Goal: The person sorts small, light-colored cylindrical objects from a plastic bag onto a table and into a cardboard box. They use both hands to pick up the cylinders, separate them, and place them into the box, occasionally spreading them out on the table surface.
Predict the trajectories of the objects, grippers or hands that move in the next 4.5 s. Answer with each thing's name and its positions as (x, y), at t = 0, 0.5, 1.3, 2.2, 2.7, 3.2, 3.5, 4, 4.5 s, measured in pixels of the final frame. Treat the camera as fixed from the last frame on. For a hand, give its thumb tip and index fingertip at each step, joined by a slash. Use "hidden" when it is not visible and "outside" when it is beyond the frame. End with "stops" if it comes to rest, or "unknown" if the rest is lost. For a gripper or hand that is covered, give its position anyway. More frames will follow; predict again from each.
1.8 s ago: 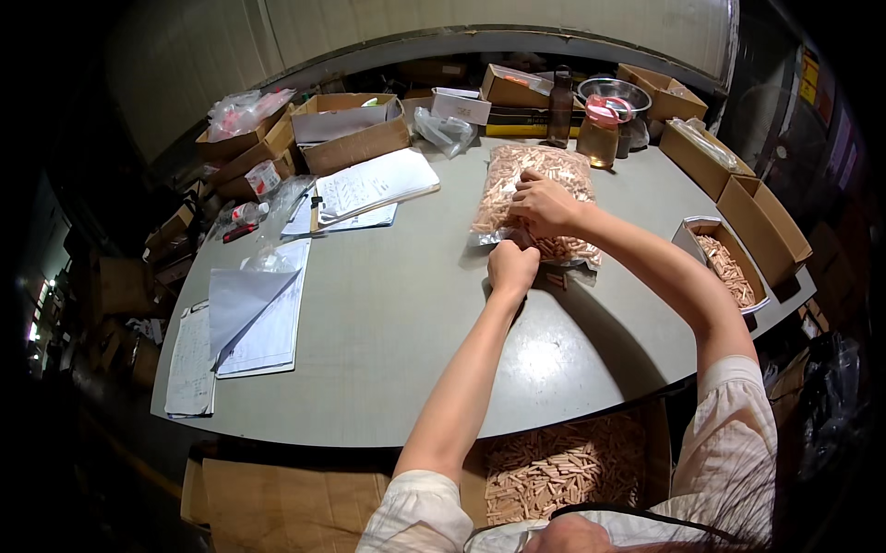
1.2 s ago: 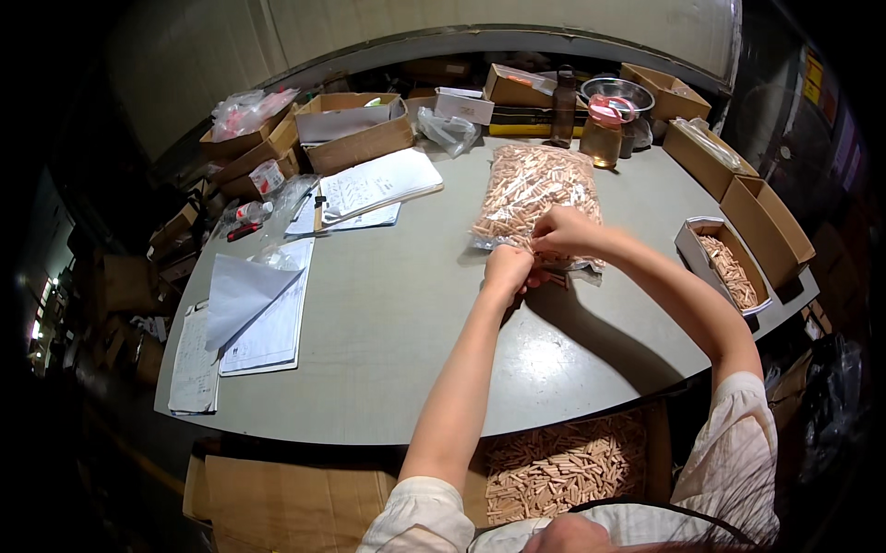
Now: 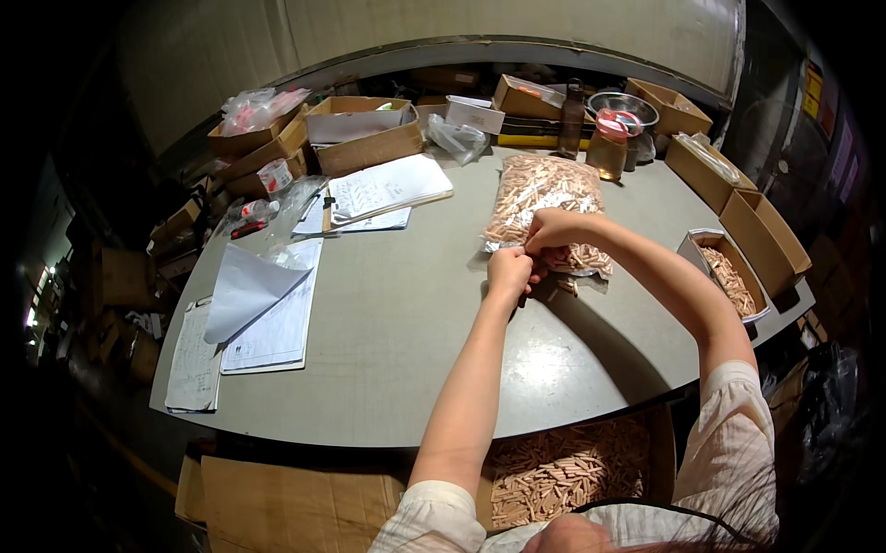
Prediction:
clear plastic bag of wooden dowels: (548, 205) (550, 219) (550, 205) (554, 204) (551, 205) (565, 220) (549, 209) (548, 208) (556, 211)
left hand: (523, 264)/(538, 263) (526, 268)/(537, 273) (532, 262)/(540, 263) (543, 265)/(545, 274) (546, 262)/(538, 264) (548, 267)/(542, 263) (548, 265)/(536, 269) (580, 272)/(579, 267) (560, 276)/(565, 275)
right hand: (531, 253)/(540, 259) (543, 208)/(556, 206) (536, 245)/(541, 248) (508, 238)/(527, 241) (506, 238)/(498, 225) (514, 181)/(519, 180) (570, 272)/(571, 269) (596, 272)/(590, 267) (636, 261)/(629, 257)

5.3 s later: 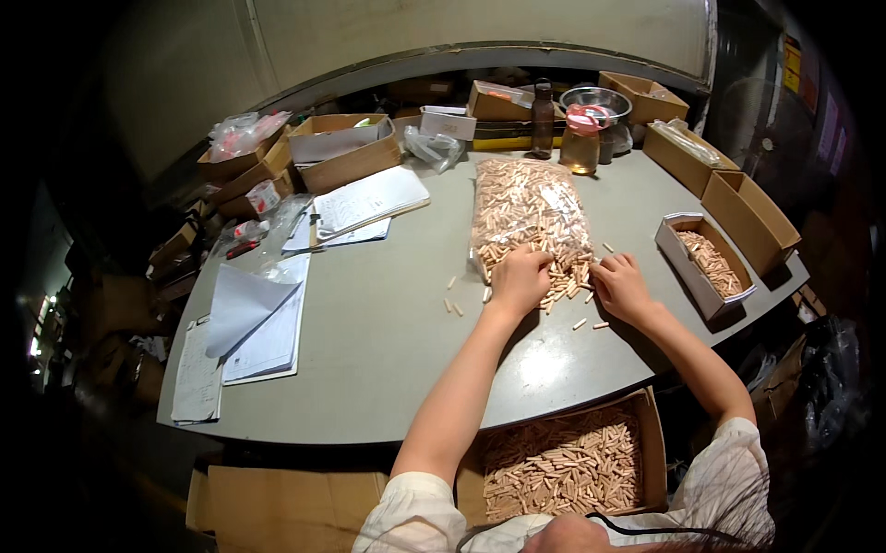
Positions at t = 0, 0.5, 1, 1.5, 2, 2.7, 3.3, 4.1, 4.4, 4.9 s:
pile of loose wooden dowels: (559, 279) (534, 283) (535, 293) (535, 311) (534, 324) (540, 327) (544, 331) (541, 342) stops
left hand: (543, 268)/(549, 262) (478, 301)/(462, 273) (535, 352)/(512, 292) (536, 370)/(527, 316) (527, 389)/(503, 316) (533, 404)/(528, 337) (536, 412)/(545, 353) (506, 340)/(515, 329) stops
right hand: (597, 281)/(591, 270) (590, 257)/(580, 250) (560, 343)/(571, 291) (547, 374)/(547, 314) (548, 386)/(562, 325) (546, 407)/(548, 342) (604, 358)/(580, 335) (578, 352)/(580, 348) (600, 349)/(587, 341) (603, 353)/(581, 330)

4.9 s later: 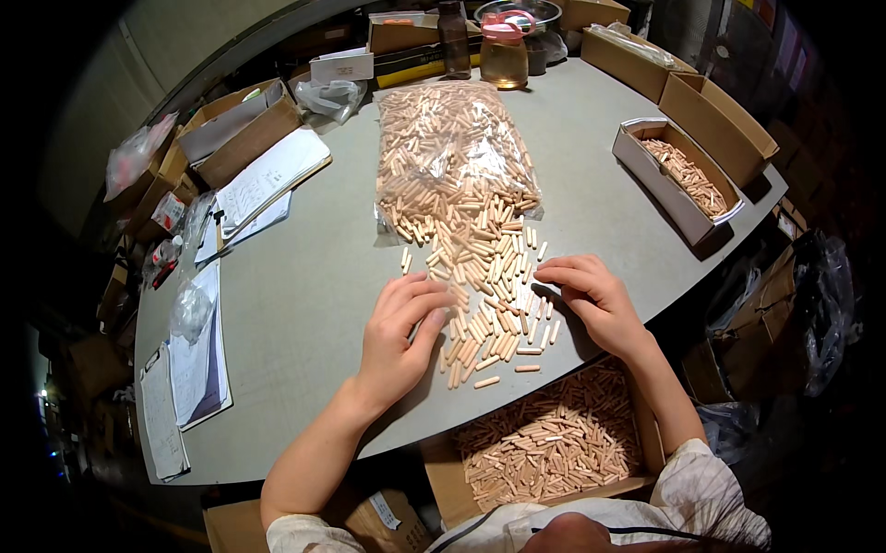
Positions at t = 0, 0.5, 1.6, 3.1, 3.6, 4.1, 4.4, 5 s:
left hand: (438, 314)/(450, 302) (438, 316)/(450, 305) (433, 317)/(439, 282) (431, 315)/(446, 304) (425, 307)/(438, 298) (415, 327)/(425, 330) (443, 363)/(462, 365) (442, 347)/(462, 341)
right hand: (573, 302)/(540, 279) (545, 311)/(537, 303) (570, 281)/(562, 276) (576, 304)/(543, 291) (599, 341)/(565, 347) (588, 345)/(547, 348) (589, 303)/(568, 303) (579, 362)/(528, 356)

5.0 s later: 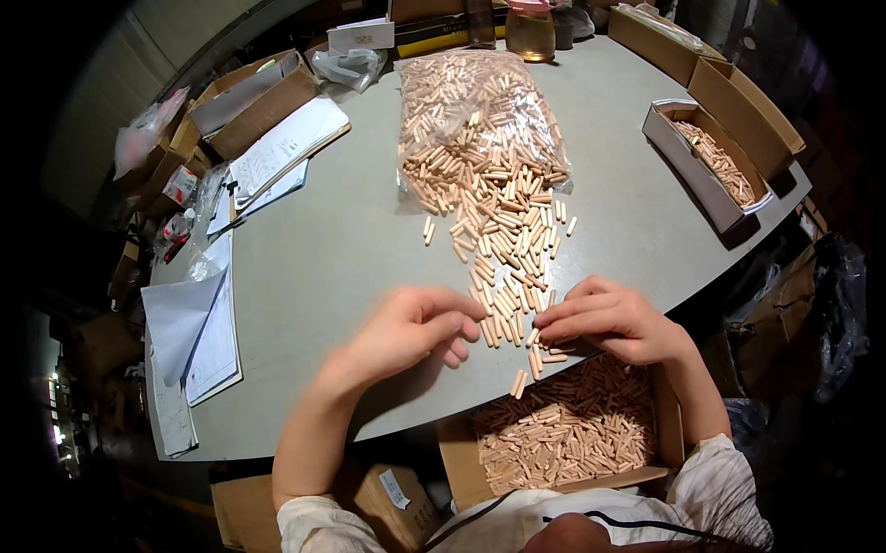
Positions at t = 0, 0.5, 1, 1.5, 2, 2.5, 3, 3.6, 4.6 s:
pile of loose wooden dowels: (509, 286) (515, 266) (522, 278) (524, 280) (528, 306) (528, 305) (543, 348) (493, 229) (535, 271)
left hand: (463, 323)/(483, 317) (453, 304)/(482, 289) (528, 381)/(507, 292) (526, 377)/(532, 303) (433, 299)/(459, 265) (471, 324)/(496, 291) (496, 368)/(539, 322) (448, 277)/(408, 222) (474, 305)/(461, 249)
right hand: (603, 345)/(553, 336) (613, 303)/(592, 301) (570, 319)/(554, 309) (594, 304)/(561, 285) (631, 291)/(598, 259) (629, 277)/(618, 242) (607, 333)/(568, 334) (501, 282)/(496, 214) (607, 221)/(572, 208)

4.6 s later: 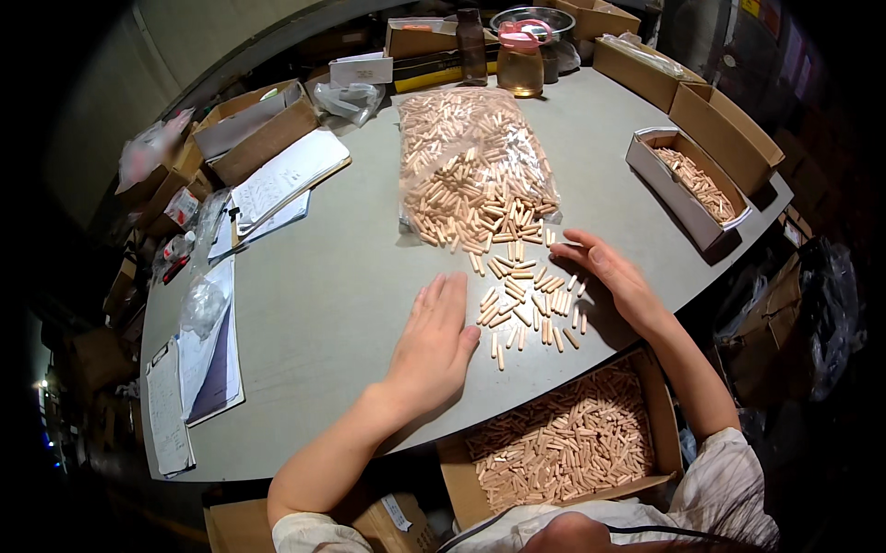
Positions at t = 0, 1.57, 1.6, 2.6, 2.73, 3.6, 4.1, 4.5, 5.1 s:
small wooden dowel: hidden hidden hidden hidden hidden hidden (474, 312) (583, 281) hidden
left hand: (473, 331)/(459, 278) (499, 379)/(522, 356) (494, 364)/(516, 335) (482, 337)/(477, 282) (480, 336)/(481, 284) (457, 304)/(449, 312) (461, 306)/(469, 315) (470, 318)/(479, 315) (483, 340)/(466, 286)
right hand: (595, 248)/(562, 237) (589, 324)/(566, 324) (585, 312)/(563, 309) (572, 247)/(546, 247) (581, 235)/(554, 246) (561, 259)/(548, 253) (473, 327)/(481, 327) (580, 285)/(588, 288) (612, 246)/(601, 227)

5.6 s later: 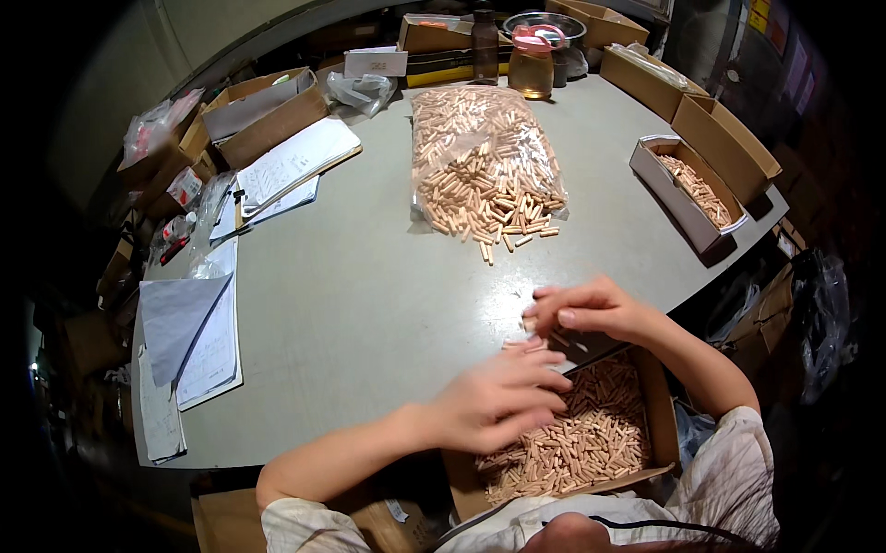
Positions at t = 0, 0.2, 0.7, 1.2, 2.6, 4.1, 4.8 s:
pile of loose wooden dowels: (537, 341) (550, 394) (493, 224) (502, 253) (538, 278) stops
left hand: (543, 429)/(558, 400) (525, 376)/(530, 339) (539, 388)/(531, 315) (508, 350)/(463, 283) (512, 366)/(494, 295) (524, 391)/(499, 294) (521, 392)/(490, 291)
right hand: (560, 319)/(537, 323) (590, 371)/(565, 373) (471, 234)/(464, 199) (513, 305)/(498, 268) (603, 251)/(573, 240) (597, 322)/(571, 295) (566, 350)/(560, 342)

